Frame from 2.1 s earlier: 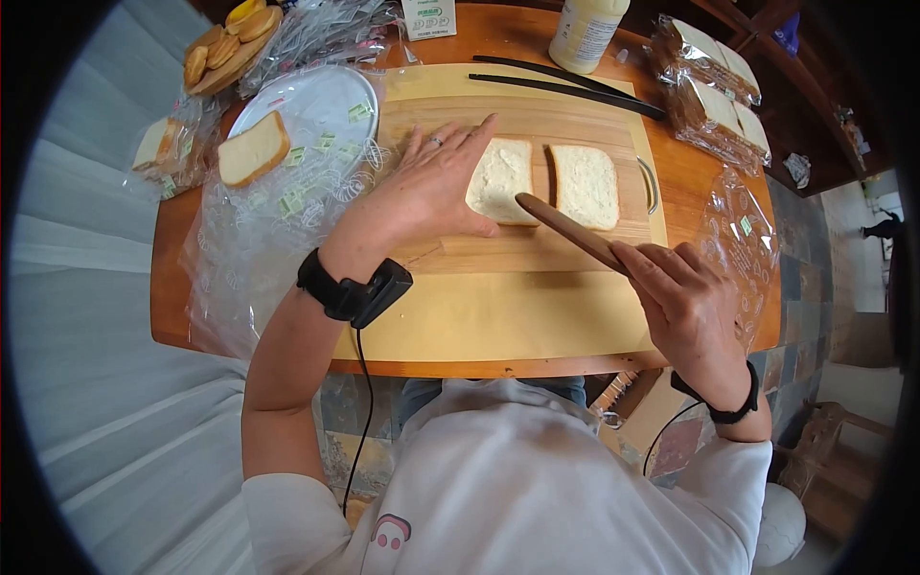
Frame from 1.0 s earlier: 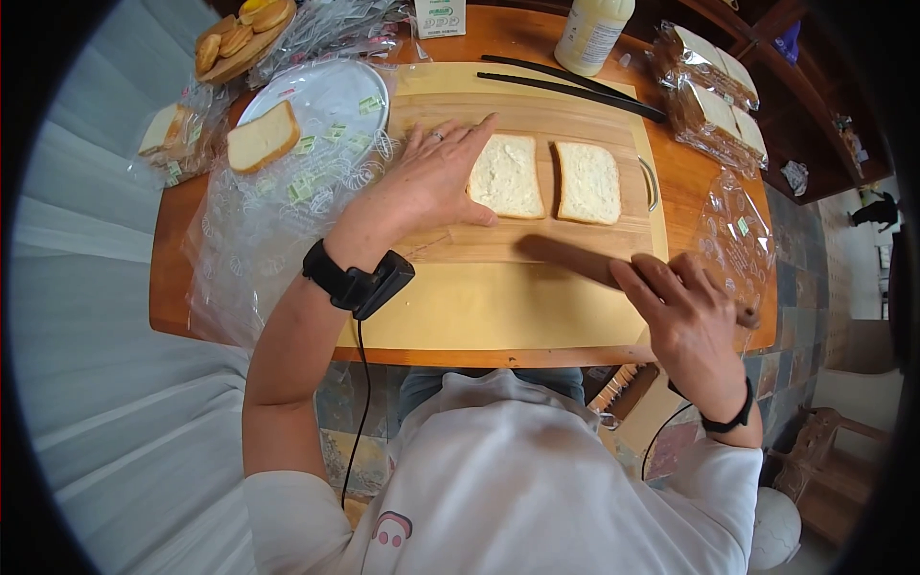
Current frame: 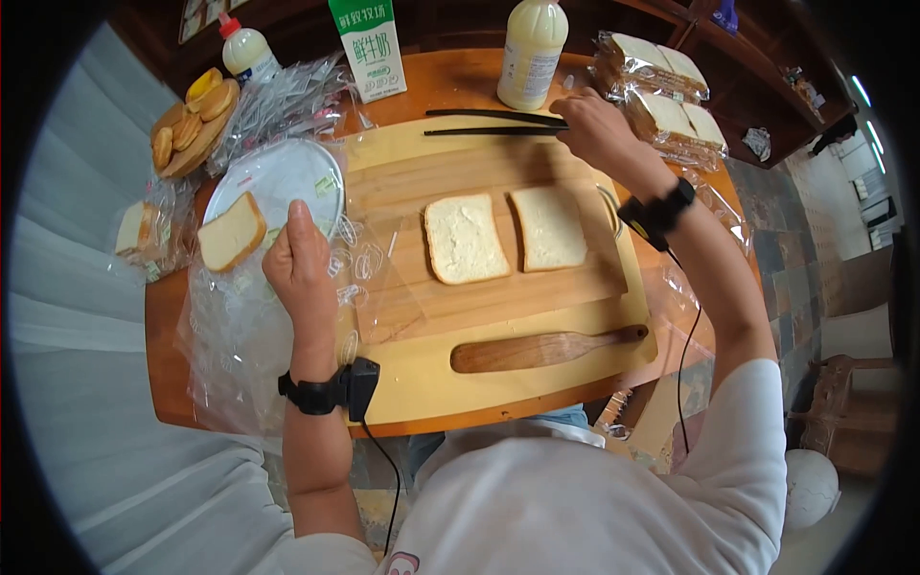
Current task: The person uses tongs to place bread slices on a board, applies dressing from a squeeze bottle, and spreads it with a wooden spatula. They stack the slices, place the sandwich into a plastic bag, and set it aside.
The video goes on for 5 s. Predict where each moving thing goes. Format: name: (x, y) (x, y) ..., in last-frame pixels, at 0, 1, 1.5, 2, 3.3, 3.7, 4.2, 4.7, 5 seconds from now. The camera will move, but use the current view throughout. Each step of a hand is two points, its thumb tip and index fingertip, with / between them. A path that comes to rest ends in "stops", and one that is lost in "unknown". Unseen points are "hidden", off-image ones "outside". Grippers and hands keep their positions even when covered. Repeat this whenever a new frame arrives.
black tongs: (515, 122) (544, 304) (640, 250) (647, 298) (633, 321) (660, 312) (600, 299) (642, 292) (662, 293)
white bread slice: (466, 239) (466, 239) (531, 184) (552, 212) (544, 224) stops
left hand: (295, 206)/(308, 263) (307, 204)/(321, 253) (317, 205)/(331, 253) (335, 206)/(342, 255) (349, 210)/(356, 256) stops
right hand: (561, 139)/(555, 116) (579, 312)/(597, 288) (670, 277)/(675, 301) (674, 319)/(667, 341) (661, 346)/(653, 364) (680, 342)/(679, 343) (639, 324)/(647, 285) (679, 320)/(687, 279) (693, 316)/(700, 282)

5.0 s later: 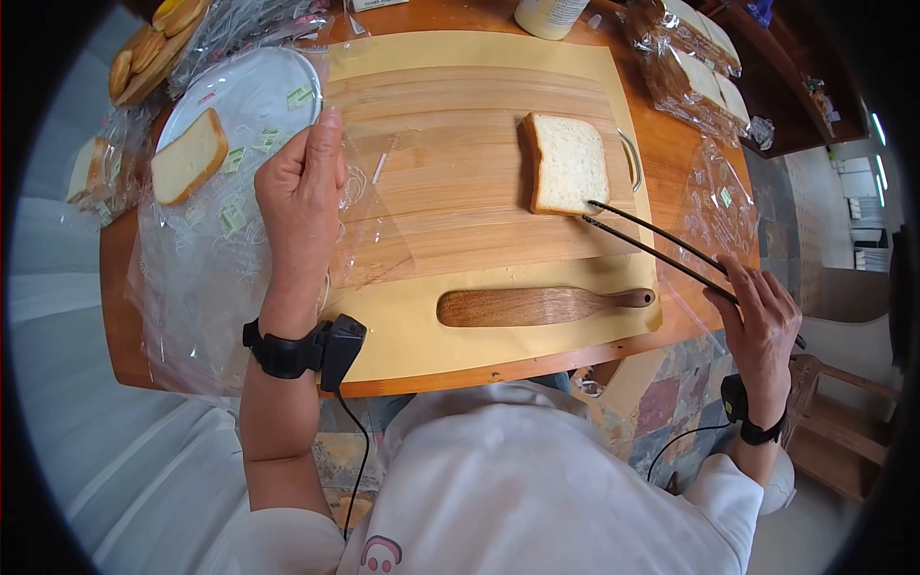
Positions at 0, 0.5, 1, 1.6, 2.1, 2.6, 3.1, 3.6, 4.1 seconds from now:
black tongs: (697, 264) (700, 262) (683, 201) (721, 209) (724, 259) (741, 247) (775, 232) (766, 284) (747, 263)
white bread slice: (568, 164) (570, 163) (624, 194) (624, 194) (624, 194) (638, 194) (640, 215) (634, 239) (683, 185)
white bread slice: (562, 172) (564, 172) (616, 199) (616, 199) (616, 199) (632, 202) (653, 210) (642, 222) hidden
right hand: (715, 293)/(729, 260) (723, 288)/(735, 261) (712, 238)/(726, 202) (732, 226)/(738, 193) (743, 276)/(735, 291) (751, 271)/(756, 274) (791, 258)/(815, 243) (766, 296)/(790, 301) (755, 303)/(755, 298)

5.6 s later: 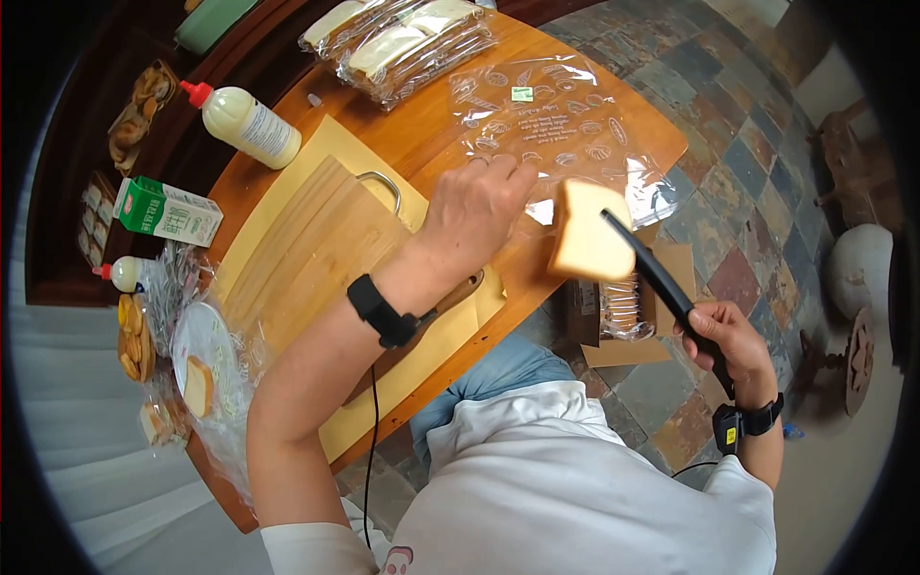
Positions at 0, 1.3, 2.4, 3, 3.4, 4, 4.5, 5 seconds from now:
black tongs: (671, 295) (600, 211) (559, 199) (549, 184) (564, 195) (616, 195) (646, 321) (351, 416)
white bread slice: (594, 231) (506, 116) (464, 102) (454, 101) (462, 96) stops
white bread slice: (586, 237) (493, 122) (437, 110) (424, 111) (431, 112) (431, 112) hidden hidden
clear printed plastic bag: (558, 132) (517, 130) (482, 128) (474, 133) (504, 148) (503, 167) (437, 183) (437, 183)
left hand: (526, 191)/(519, 187) (564, 210)/(557, 201) (580, 174)/(557, 117) (534, 152)/(526, 114) (513, 208)/(463, 130) (505, 241)/(495, 154) (372, 371)/(352, 320) (276, 472)/(238, 451)
right hand: (692, 313)/(678, 332) (603, 212)/(599, 240) (547, 183)/(548, 207) (542, 176)/(542, 202) (569, 193)/(567, 220) (619, 189)/(606, 213) (670, 344)/(656, 335) (372, 436)/(394, 420)

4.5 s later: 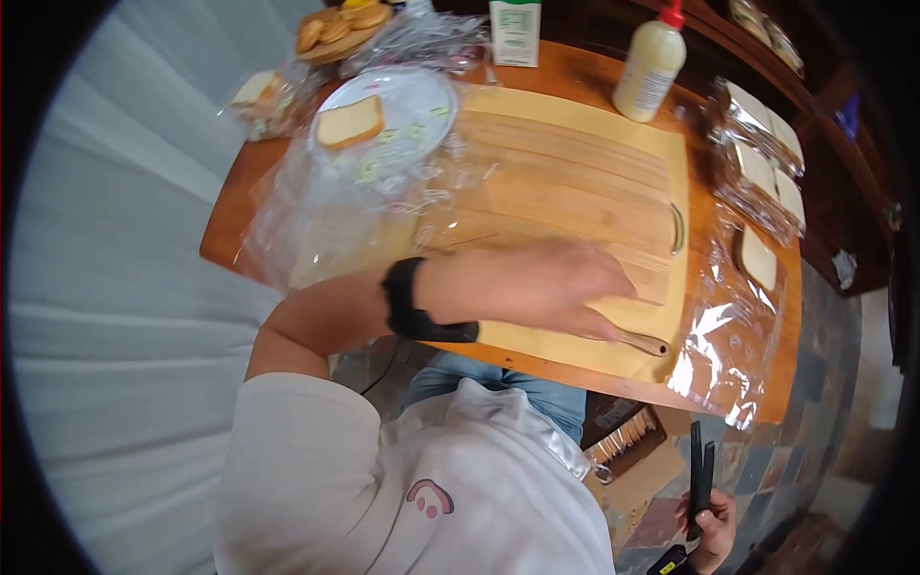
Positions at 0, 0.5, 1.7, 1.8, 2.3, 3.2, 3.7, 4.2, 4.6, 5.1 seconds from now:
black tongs: (700, 482) (524, 334) (391, 195) (390, 191) (412, 189) (681, 276) (684, 241) (626, 236) (622, 241) (661, 288)
white bread slice: (349, 122) (349, 122) (348, 126) (348, 123) (352, 129) (585, 207) (586, 174) (527, 177) stops
white bread slice: hidden hidden hidden hidden hidden hidden (596, 167) (536, 171) (539, 169) (587, 176)
clear printed plastic bag: (352, 187) (352, 187) (321, 166) (315, 161) (364, 208) (375, 205) (354, 168) stops
left hand: (602, 336)/(628, 291) (344, 269)/(342, 214) (359, 168)/(351, 153) (356, 173)/(343, 155) (291, 119)/(307, 130) (397, 155)/(397, 141) (470, 227)/(470, 206) (512, 164)/(518, 186) (526, 166)/(525, 185) (506, 166)/(506, 178)
right hand: (702, 506)/(689, 494) (557, 378)/(558, 378) (381, 172)/(385, 200) (383, 171)/(387, 197) (415, 195)/(420, 215) (702, 306)/(699, 315) (711, 281)/(715, 269) (655, 272)/(660, 277) (649, 280)/(657, 276) (670, 322)/(653, 331)

